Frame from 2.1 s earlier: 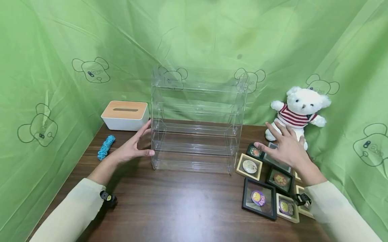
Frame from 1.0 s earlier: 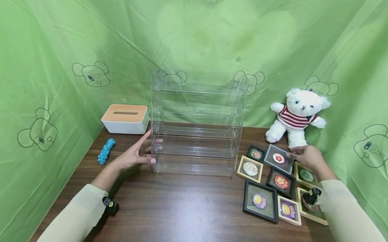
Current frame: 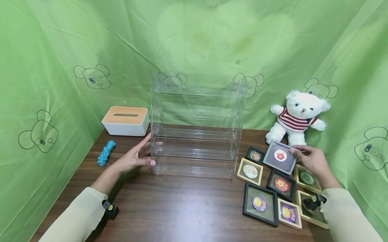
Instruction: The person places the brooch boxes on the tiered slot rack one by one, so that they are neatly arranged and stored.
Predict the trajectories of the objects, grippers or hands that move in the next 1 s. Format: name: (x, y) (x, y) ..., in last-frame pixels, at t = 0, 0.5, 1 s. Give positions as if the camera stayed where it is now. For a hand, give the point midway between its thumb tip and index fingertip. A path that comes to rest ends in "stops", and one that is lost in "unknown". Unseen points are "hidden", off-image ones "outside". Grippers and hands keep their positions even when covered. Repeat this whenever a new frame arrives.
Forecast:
gray brooch box with red flower badge: (280, 157) (280, 127) (265, 84)
right hand: (294, 149) (299, 118) (286, 71)

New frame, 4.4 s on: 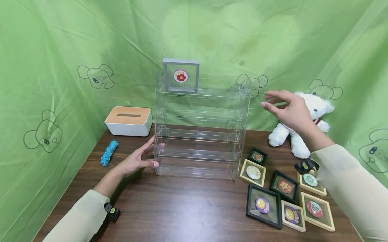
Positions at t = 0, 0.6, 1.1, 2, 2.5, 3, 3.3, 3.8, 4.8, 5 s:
large black brooch box with purple badge: (264, 206) (264, 206) (264, 206) (264, 206) (264, 206) (264, 200) (264, 197) (264, 189) (273, 128) (269, 111)
right hand: (263, 99) (268, 147) (269, 176) (274, 196) (270, 196) (272, 190) (273, 186) (275, 179) (294, 118) (292, 101)

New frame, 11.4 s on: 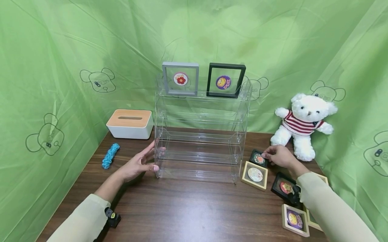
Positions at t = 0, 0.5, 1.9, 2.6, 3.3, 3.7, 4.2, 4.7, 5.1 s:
small black brooch box with red and green badge: (259, 159) (260, 156) (270, 121) (236, 103) (223, 107) (223, 109) stops
right hand: (264, 157) (265, 152) (281, 115) (246, 96) (228, 101) (226, 103) (226, 106) (228, 104) (240, 103)

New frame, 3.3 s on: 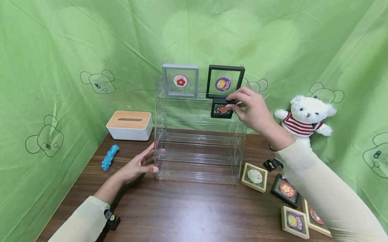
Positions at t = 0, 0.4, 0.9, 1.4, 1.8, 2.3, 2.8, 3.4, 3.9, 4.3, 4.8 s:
right hand: (227, 103) (225, 105) (225, 108) (228, 106) (239, 105) (256, 125) (264, 159) (279, 202) (287, 211) (288, 214) (290, 217)

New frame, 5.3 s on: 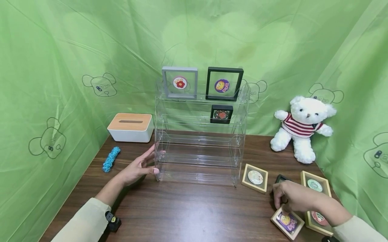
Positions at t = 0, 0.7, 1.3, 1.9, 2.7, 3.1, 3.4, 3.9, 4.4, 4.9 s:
small wooden brooch box with purple badge: (287, 222) (272, 200) (247, 158) (213, 119) (186, 111) (182, 111) stops
right hand: (282, 213) (273, 194) (252, 155) (219, 115) (188, 107) (183, 108) (183, 108) (200, 105) (245, 105) (265, 133)

